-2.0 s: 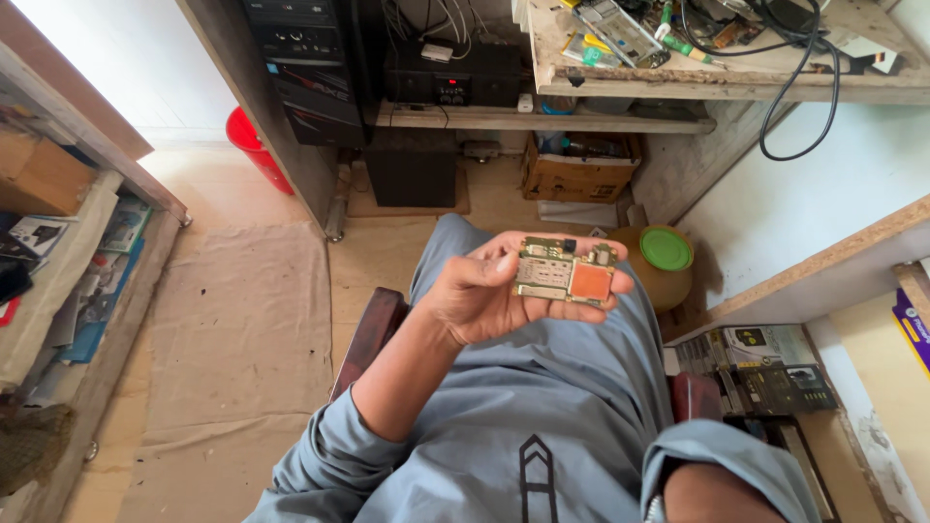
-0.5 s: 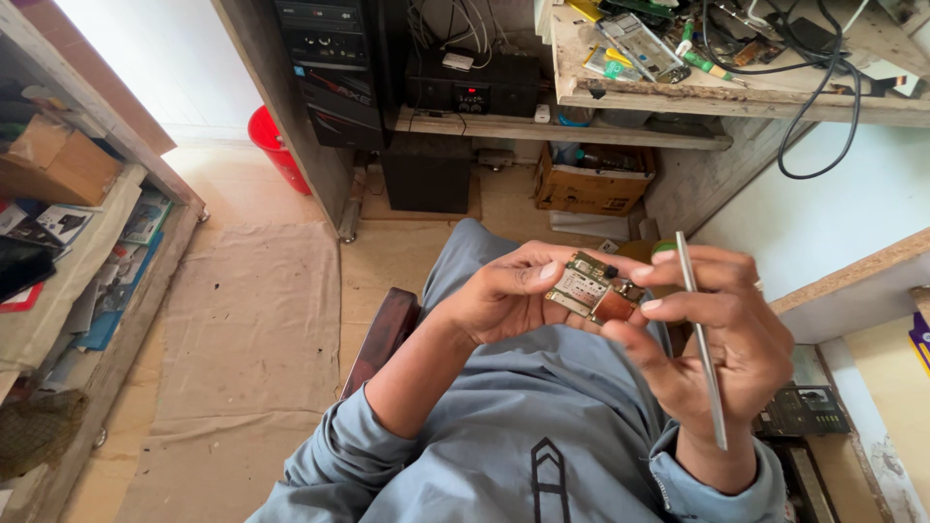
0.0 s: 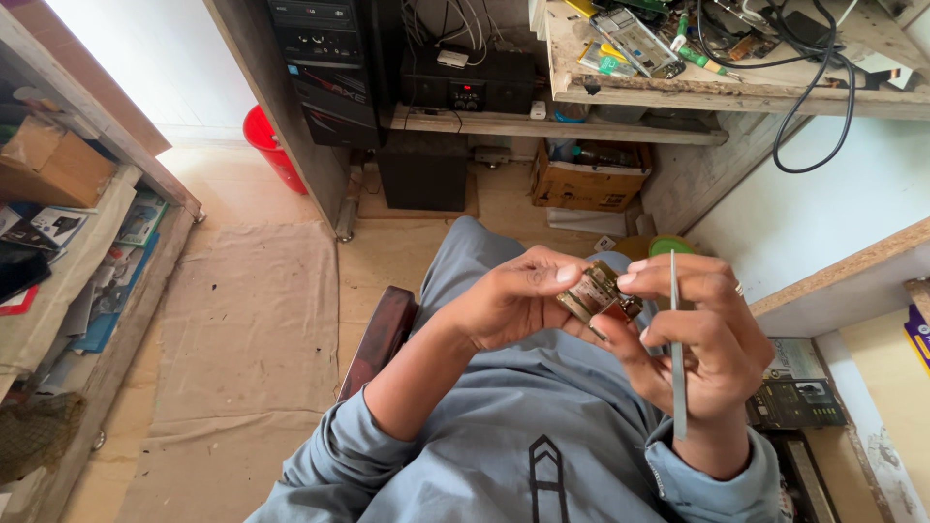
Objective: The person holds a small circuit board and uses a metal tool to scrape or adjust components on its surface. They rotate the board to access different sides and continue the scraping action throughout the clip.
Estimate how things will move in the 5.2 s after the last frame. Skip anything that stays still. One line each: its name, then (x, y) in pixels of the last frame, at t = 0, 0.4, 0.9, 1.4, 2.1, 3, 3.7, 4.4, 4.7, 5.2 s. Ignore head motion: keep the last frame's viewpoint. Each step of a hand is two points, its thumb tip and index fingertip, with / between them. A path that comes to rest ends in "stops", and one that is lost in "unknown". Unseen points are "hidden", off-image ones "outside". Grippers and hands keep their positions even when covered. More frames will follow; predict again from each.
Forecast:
small phone circuit board: (600, 295) (599, 315) (593, 319) (592, 322) (591, 325) (600, 314) (606, 311) (607, 294) (605, 285) (604, 278)
metal tweezers: (677, 346) (674, 358) (664, 369) (661, 374) (673, 373) (713, 321) (712, 313) (750, 337) (710, 325) (704, 323)
left hand: (567, 263)/(617, 297) (586, 286)/(628, 304) (587, 295)/(619, 316) (583, 296)/(617, 314) (578, 295)/(615, 317) (571, 261)/(621, 315) (572, 258)/(635, 307) (555, 259)/(642, 276) (552, 260)/(638, 237) (550, 261)/(630, 229)
right hand: (589, 317)/(648, 324) (614, 299)/(649, 330) (606, 306)/(640, 336) (601, 311)/(634, 341) (606, 307)/(644, 335) (640, 292)/(666, 294) (646, 286)/(665, 276) (730, 327)/(701, 274) (604, 310)/(650, 261) (611, 298)/(650, 248)

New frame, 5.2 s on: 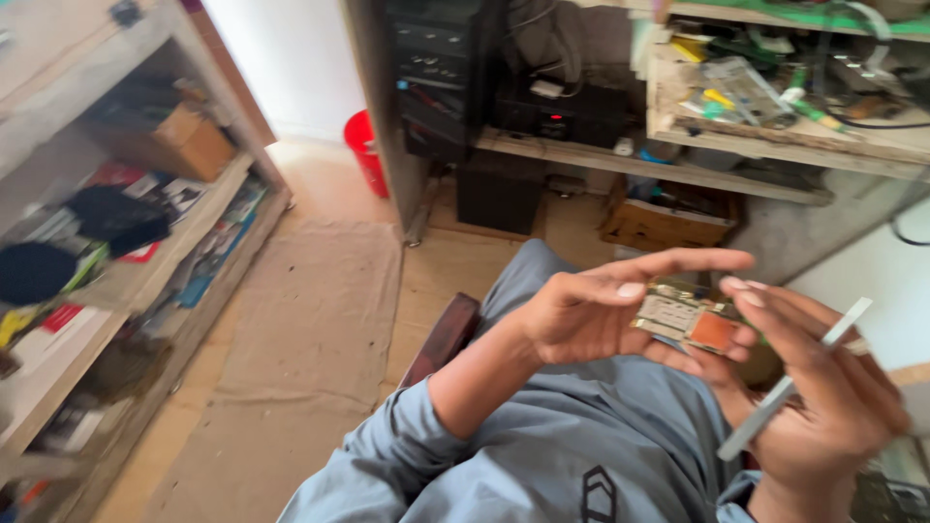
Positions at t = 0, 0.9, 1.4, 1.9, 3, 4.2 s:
small phone circuit board: (689, 315) (686, 306) (662, 302) (666, 318) stops
metal tweezers: (795, 379) (767, 420) (799, 402) (795, 397) hidden (808, 403)
left hand: (637, 288)/(721, 272) (627, 275)/(725, 263) (608, 263)/(715, 267) (609, 291)/(715, 274) (602, 282)/(711, 269) (608, 291)/(699, 262)
right hand: (692, 337)/(744, 292) (681, 335)/(719, 306) (687, 344)/(741, 321) (674, 350)/(739, 312) outside (703, 339)/(756, 335)

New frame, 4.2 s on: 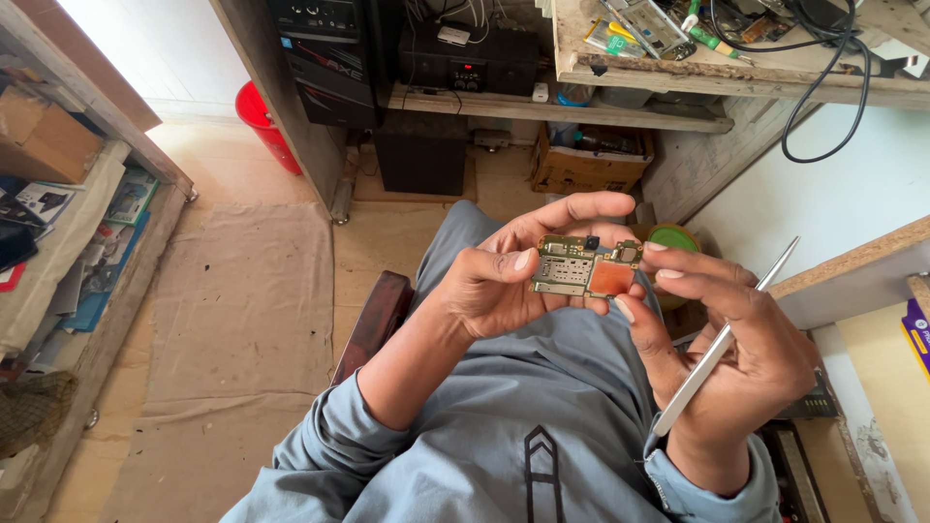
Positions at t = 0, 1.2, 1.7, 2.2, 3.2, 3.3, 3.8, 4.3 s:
small phone circuit board: (586, 267) (582, 262) (591, 260) (592, 250) (588, 239) (589, 238) (593, 254) (605, 271)
metal tweezers: (725, 337) (692, 347) (710, 344) (720, 326) (744, 349) (756, 365) (780, 386) (690, 318)
left hand: (527, 255)/(616, 209) (524, 252)/(608, 204) (533, 251)/(605, 205) (533, 239)/(604, 205) (528, 223)/(621, 198) (531, 220)/(622, 198) (531, 234)/(633, 217) (556, 248)/(638, 230)
right hand: (626, 289)/(674, 277) (609, 285)/(634, 283) (619, 279)/(655, 279) (631, 275)/(677, 259) (689, 305)/(700, 274) (745, 367)/(710, 286) (786, 449)/(743, 325) (578, 294)/(654, 294)

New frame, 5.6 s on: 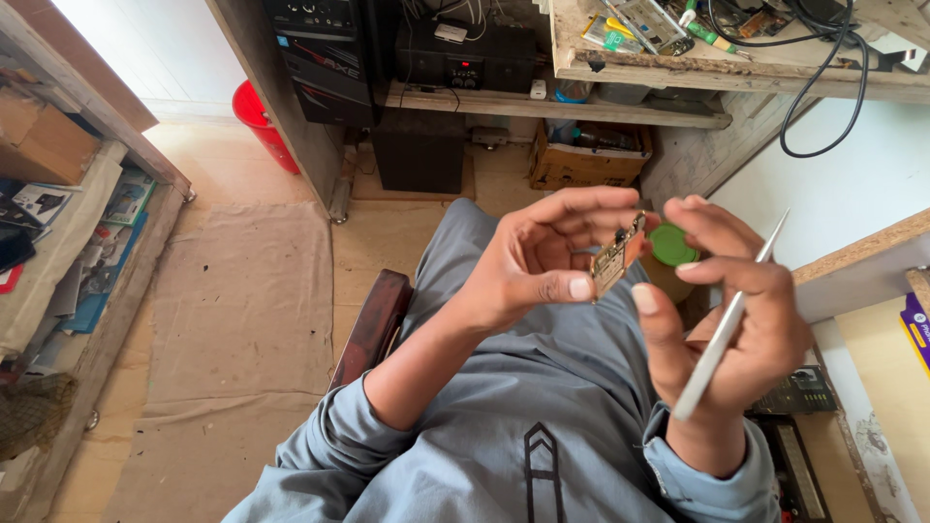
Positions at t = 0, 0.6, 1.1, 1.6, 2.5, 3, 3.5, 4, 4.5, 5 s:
small phone circuit board: (618, 257) (624, 262) (624, 260) (615, 247) (604, 263) (603, 269) (599, 264) (600, 263) (615, 280) (615, 277)
metal tweezers: (731, 315) (718, 330) (717, 325) (741, 353) (662, 378) (658, 383) (725, 402) (707, 401) (730, 394) (722, 397)
left hand: (589, 289)/(620, 201) (596, 315)/(608, 202) (600, 313)/(611, 201) (593, 303)/(598, 191) (586, 313)/(577, 207) (585, 319)/(575, 208) (575, 320)/(565, 205) (557, 314)/(561, 180) (568, 329)/(585, 185) (569, 325)/(587, 183)
right hand: (636, 286)/(693, 267) (628, 300)/(682, 293) (624, 301)/(684, 297) (640, 308)/(685, 301) (593, 319)/(613, 308) (589, 320)/(610, 316) (693, 407)/(655, 347) (655, 363)/(683, 345) (640, 359)/(651, 334) (625, 355)/(639, 333)

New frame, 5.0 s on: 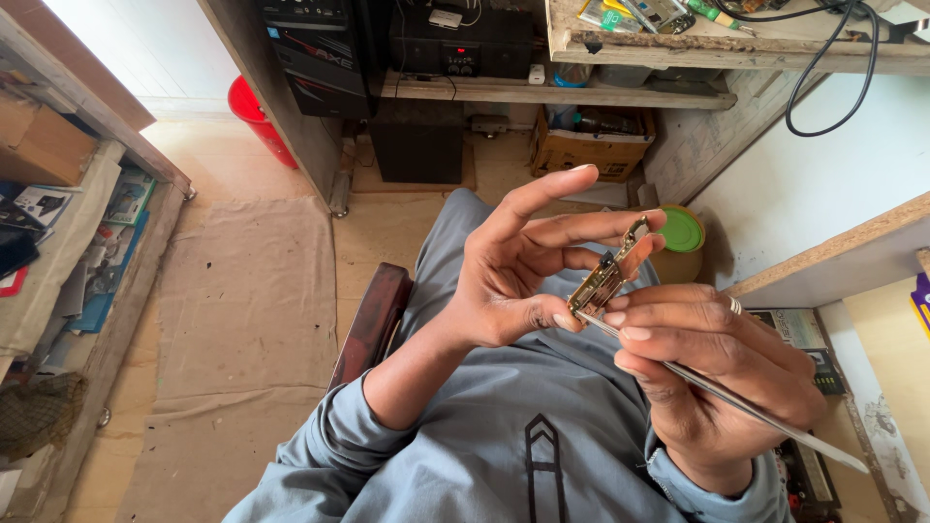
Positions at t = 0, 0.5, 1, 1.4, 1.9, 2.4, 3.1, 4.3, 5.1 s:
small phone circuit board: (612, 269) (609, 266) (609, 269) (609, 268) (609, 268) (607, 266) (607, 265) (606, 265) (578, 251)
metal tweezers: (722, 391) (714, 395) (715, 398) (714, 399) (713, 401) (712, 401) (712, 399) (714, 398) (749, 408)
left hand: (565, 319)/(581, 172) (562, 316)/(579, 169) (562, 322)/(579, 173) (563, 320)/(580, 172) (564, 318)/(580, 171) (566, 319)/(579, 168) (562, 317)/(576, 165) (565, 322)/(572, 166) (524, 278)/(564, 144)
right hand: (622, 349)/(637, 326) (614, 352)/(629, 327) (615, 350)/(630, 329) (614, 354)/(629, 331) (614, 354)/(629, 332) (613, 357)/(628, 331) (614, 351)/(629, 329) (614, 352)/(630, 331) (679, 358)/(682, 326)

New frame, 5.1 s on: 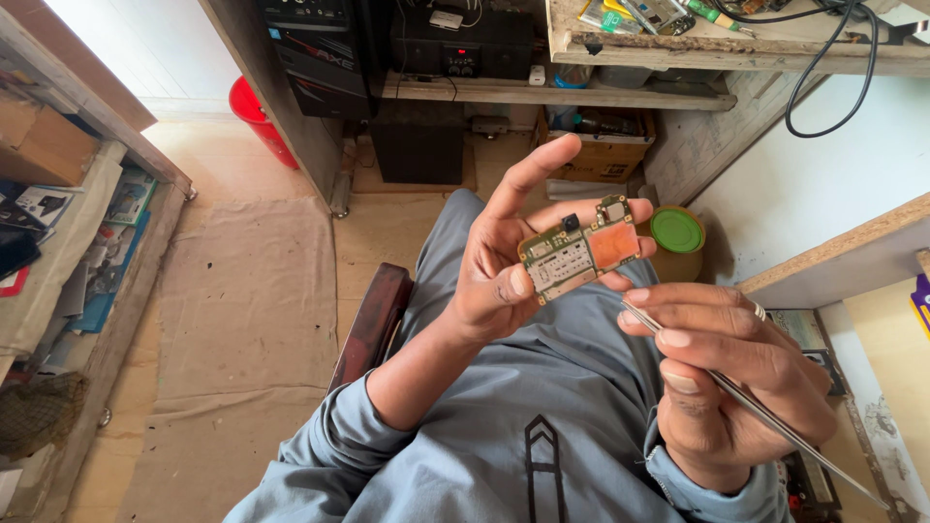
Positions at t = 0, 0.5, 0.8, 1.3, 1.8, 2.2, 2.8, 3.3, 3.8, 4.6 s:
small phone circuit board: (578, 251) (561, 221) (556, 204) (600, 225) (623, 243) (629, 252) (621, 284) (605, 288) (600, 286) (607, 267)
metal tweezers: (748, 407) (741, 388) (739, 384) (685, 332) (725, 340) (744, 336) (760, 331) (743, 335) (810, 376) (828, 377)
left hand: (524, 277)/(564, 145) (496, 231)/(560, 138) (492, 198)/(568, 143) (540, 204)/(602, 199) (567, 224)/(628, 194) (573, 239)/(642, 203) (565, 278)/(667, 241) (547, 281)/(668, 240) (543, 316)/(648, 242) (592, 342)/(620, 213)
right hand: (678, 357)/(681, 326) (670, 340)/(664, 312) (688, 341)/(668, 305) (615, 250)/(645, 268) (658, 256)/(694, 272) (673, 259)/(708, 269) (684, 266)/(696, 256) (680, 271)/(675, 269) (825, 341)/(754, 302) (842, 363)/(814, 315)

